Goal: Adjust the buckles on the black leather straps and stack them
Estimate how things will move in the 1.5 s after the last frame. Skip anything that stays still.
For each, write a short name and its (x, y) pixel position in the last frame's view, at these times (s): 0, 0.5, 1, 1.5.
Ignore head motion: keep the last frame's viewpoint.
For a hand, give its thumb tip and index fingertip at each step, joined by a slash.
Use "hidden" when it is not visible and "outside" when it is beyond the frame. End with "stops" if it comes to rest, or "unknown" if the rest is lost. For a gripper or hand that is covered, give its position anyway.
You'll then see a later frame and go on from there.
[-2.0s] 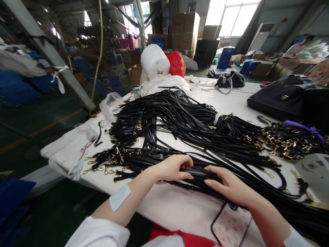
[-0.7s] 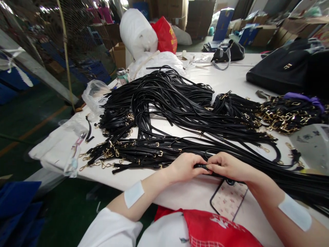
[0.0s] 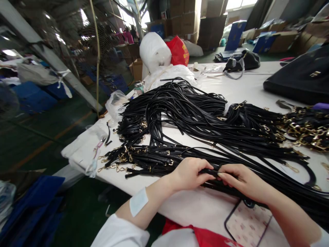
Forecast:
black leather strap with gold buckle: (214, 173) (199, 183) stops
left hand: (215, 180)/(214, 172) (171, 148)/(168, 155) (186, 149)/(186, 147) (202, 156)/(200, 159)
right hand: (216, 175)/(221, 185) (218, 168)/(216, 165) (239, 158)/(236, 160) (243, 159)/(244, 161)

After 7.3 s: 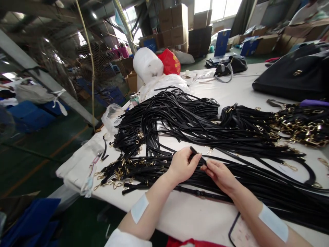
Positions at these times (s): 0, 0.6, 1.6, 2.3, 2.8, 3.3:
black leather strap with gold buckle: (199, 158) (207, 165) (206, 165) (205, 166) (208, 170) (209, 171)
left hand: (199, 154)/(198, 159) (209, 168)/(203, 170) (204, 167)/(204, 169) (206, 173)/(205, 171) (212, 176)/(205, 172) (215, 178)/(210, 173)
right hand: (205, 161)/(202, 170) (230, 161)/(219, 159) (223, 165)/(216, 164) (221, 169)/(215, 163) (223, 163)/(219, 170) (212, 167)/(218, 179)

